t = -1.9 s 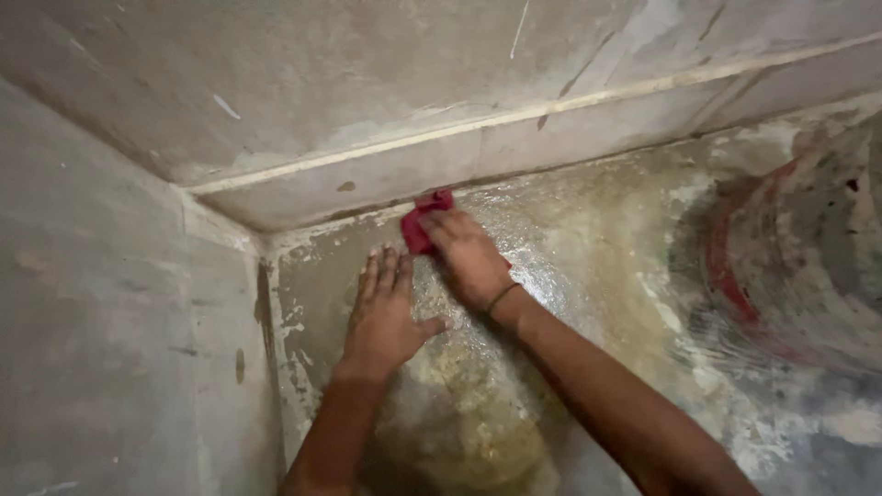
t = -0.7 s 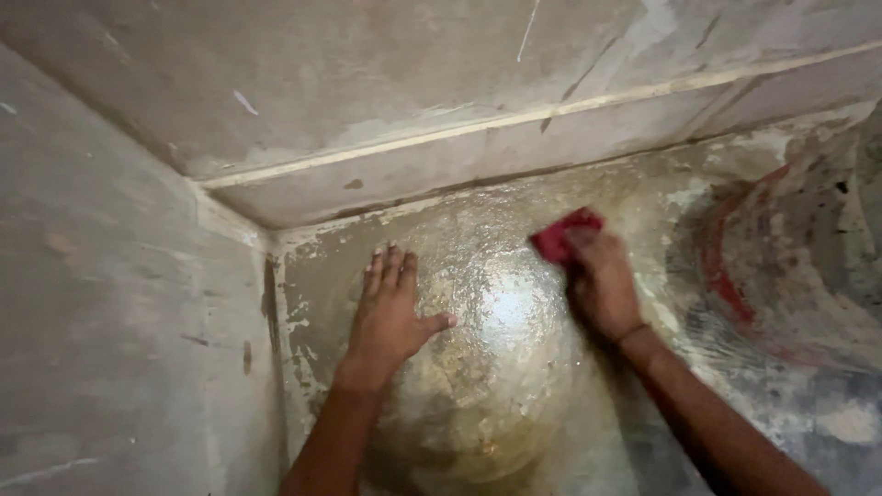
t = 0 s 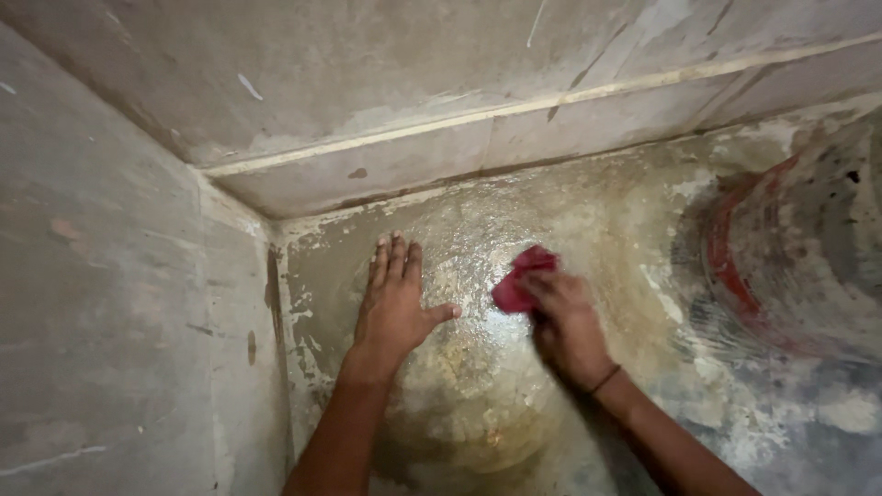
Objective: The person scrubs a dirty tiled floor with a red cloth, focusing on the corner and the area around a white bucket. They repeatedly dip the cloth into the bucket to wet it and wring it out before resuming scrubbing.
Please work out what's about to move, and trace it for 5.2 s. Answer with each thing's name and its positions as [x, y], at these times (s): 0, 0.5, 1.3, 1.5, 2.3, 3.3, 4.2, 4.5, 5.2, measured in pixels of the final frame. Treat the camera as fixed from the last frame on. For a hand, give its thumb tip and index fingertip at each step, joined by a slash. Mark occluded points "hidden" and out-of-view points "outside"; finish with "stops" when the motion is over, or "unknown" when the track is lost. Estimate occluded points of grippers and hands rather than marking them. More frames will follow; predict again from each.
red cloth: [522, 280] [465, 243] [443, 253] [484, 285] [457, 318] [493, 202] [496, 235] [383, 275] [424, 225]
left hand: [460, 312]/[411, 240] [458, 314]/[408, 237] [458, 315]/[409, 233] [461, 317]/[410, 233] [439, 302]/[402, 231] [389, 337]/[358, 291] [380, 350]/[350, 302] [377, 351]/[343, 298] [377, 338]/[344, 295]
right hand: [534, 307]/[520, 281] [483, 276]/[454, 245] [445, 282]/[426, 255] [492, 320]/[474, 298] [490, 332]/[460, 302] [489, 226]/[488, 202] [502, 257]/[498, 236] [404, 306]/[388, 285] [426, 261]/[418, 242]

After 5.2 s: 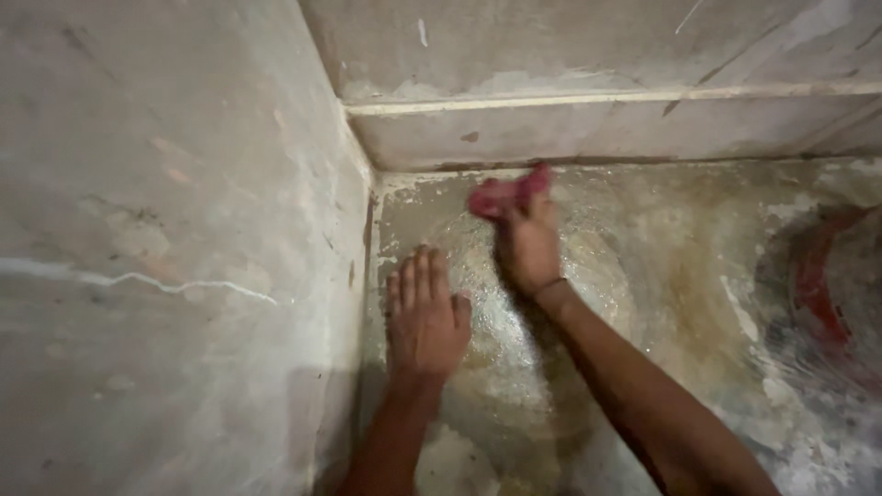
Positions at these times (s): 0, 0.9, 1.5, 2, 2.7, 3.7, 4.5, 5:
red cloth: [509, 193] [428, 224] [483, 230] [419, 328] [445, 414] [500, 327] [515, 298] [481, 316]
left hand: [458, 292]/[429, 249] [432, 303]/[403, 261] [438, 341]/[412, 296] [403, 361]/[373, 322] [380, 332]/[405, 296] [384, 305]/[415, 276] [441, 307]/[408, 280] [458, 304]/[427, 275]
right hand: [506, 228]/[500, 210] [448, 266]/[433, 253] [479, 256]/[474, 237] [452, 378]/[429, 360] [490, 434]/[452, 421] [518, 353]/[499, 330] [529, 325]/[511, 298] [498, 352]/[479, 327]

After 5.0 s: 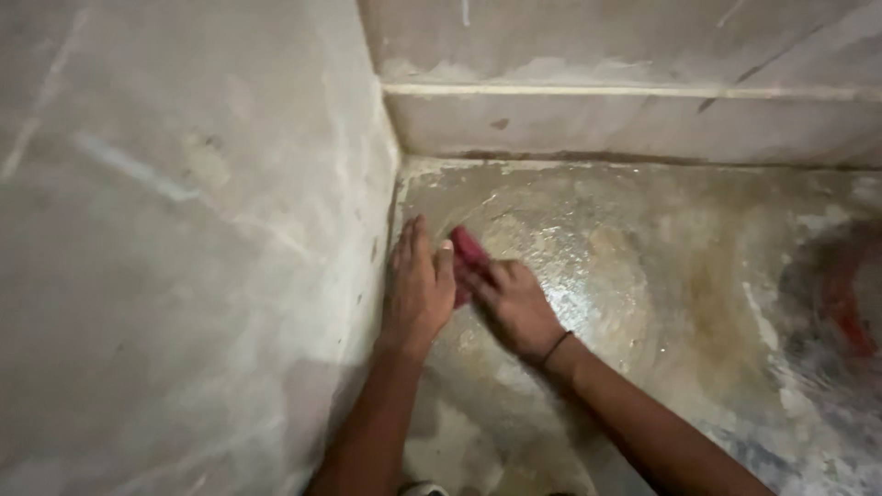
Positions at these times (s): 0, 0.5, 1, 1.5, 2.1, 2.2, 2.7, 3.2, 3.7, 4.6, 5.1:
red cloth: [467, 262] [572, 195] [418, 177] [443, 181] [424, 204] [415, 188] [396, 241] [431, 209] [418, 295] [427, 196] [398, 241]
left hand: [445, 244]/[416, 216] [470, 276]/[440, 227] [466, 282]/[448, 250] [472, 286]/[450, 253] [456, 293]/[445, 275] [455, 295]/[451, 276] [392, 278]/[387, 264] [403, 292]/[392, 264] [393, 287]/[381, 261] [400, 293]/[387, 266] [390, 291]/[384, 264]
right hand: [480, 299]/[464, 272] [566, 227]/[562, 196] [427, 212]/[411, 180] [448, 211]/[437, 178] [439, 238]/[422, 205] [421, 216]/[409, 185] [400, 297]/[386, 280] [445, 238]/[429, 217] [437, 337]/[415, 321] [416, 224]/[441, 181] [415, 281]/[398, 254]

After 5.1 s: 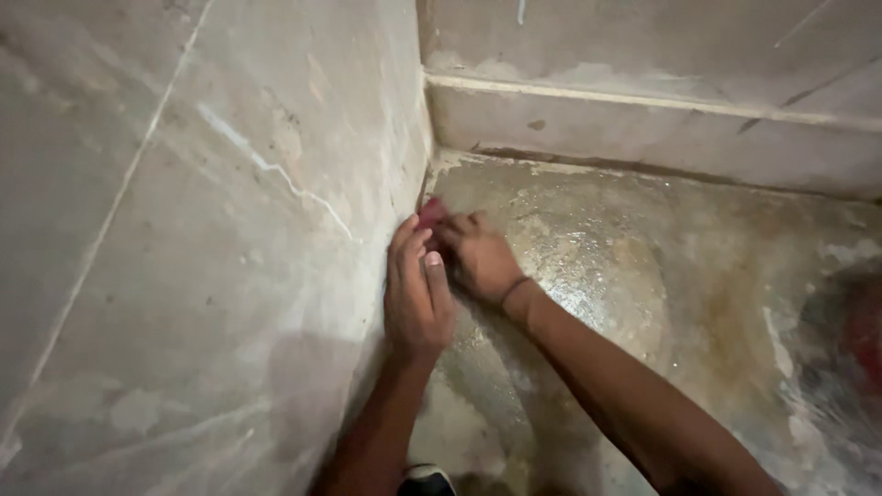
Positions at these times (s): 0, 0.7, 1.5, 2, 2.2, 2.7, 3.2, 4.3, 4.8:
red cloth: [433, 218] [497, 198] [478, 186] [477, 322] [477, 384] [632, 352] outside outside outside
stained white bucket: [864, 338] [864, 338] [864, 338] [864, 338] [864, 338] [864, 338] [864, 338] [864, 338] outside
left hand: [428, 255]/[424, 230] [443, 264]/[434, 233] [448, 264]/[445, 237] [465, 260]/[454, 231] [488, 256]/[479, 231] [532, 249]/[533, 246] [647, 209]/[642, 211] outside outside
right hand: [444, 259]/[430, 231] [507, 196]/[512, 180] [490, 206]/[489, 177] [476, 363]/[468, 340] [503, 399]/[481, 377] [627, 338]/[605, 326] outside outside outside

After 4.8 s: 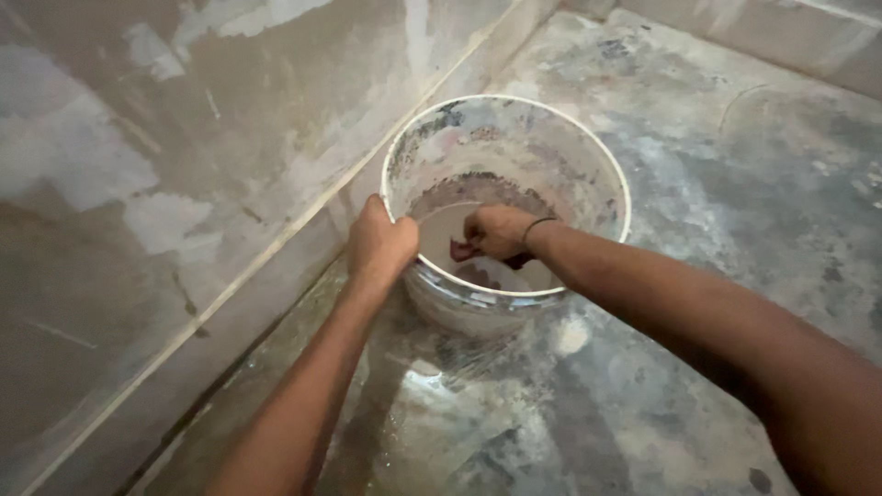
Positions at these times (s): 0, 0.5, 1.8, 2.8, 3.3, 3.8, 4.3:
red cloth: [471, 251] [480, 278] hidden hidden hidden [481, 282] [464, 202]
stained white bucket: [503, 211] [508, 230] [555, 248] [555, 250] [557, 251] [538, 232] [509, 205]
left hand: [399, 221]/[385, 208] [390, 265]/[376, 221] [424, 266]/[404, 205] [428, 262]/[405, 201] [427, 268]/[408, 205] [412, 250]/[395, 201] [398, 222]/[379, 183]
right hand: [474, 245]/[471, 241] [487, 285]/[473, 263] [486, 331]/[489, 310] [492, 324]/[493, 291] [475, 304]/[480, 286] [459, 277]/[460, 269] [458, 193]/[458, 170]

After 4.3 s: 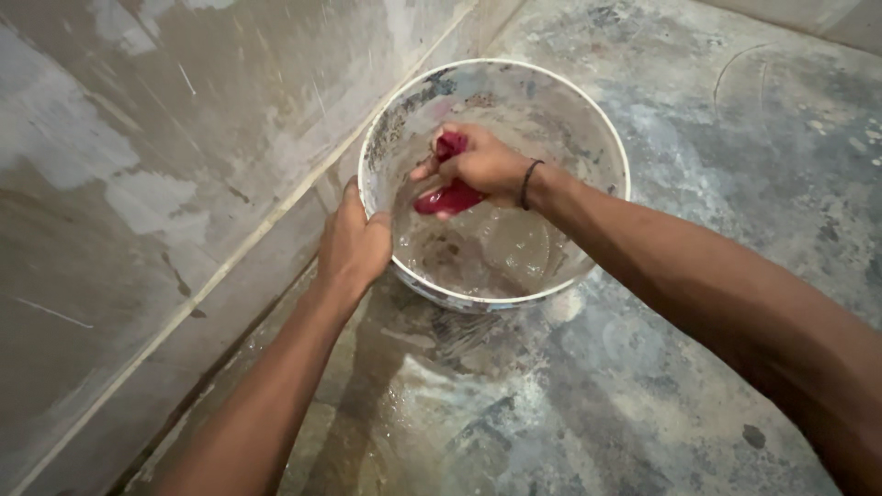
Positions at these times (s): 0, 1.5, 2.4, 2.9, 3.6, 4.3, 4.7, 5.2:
red cloth: [448, 186] [461, 130] [468, 144] [470, 150] [445, 113] [466, 79] [500, 72] [428, 135]
left hand: [380, 211]/[358, 170] [380, 188]/[361, 165] [384, 185]/[359, 160] [383, 184]/[354, 158] [443, 155]/[429, 115] [433, 136]/[448, 115] [419, 167]/[434, 139] [403, 175]/[389, 123]
right hand: [441, 178]/[440, 153] [468, 79]/[458, 102] [440, 98]/[441, 120] [473, 91]/[480, 115] [445, 72]/[434, 76] [445, 41]/[458, 89] [473, 61]/[481, 93] [415, 71]/[411, 119]

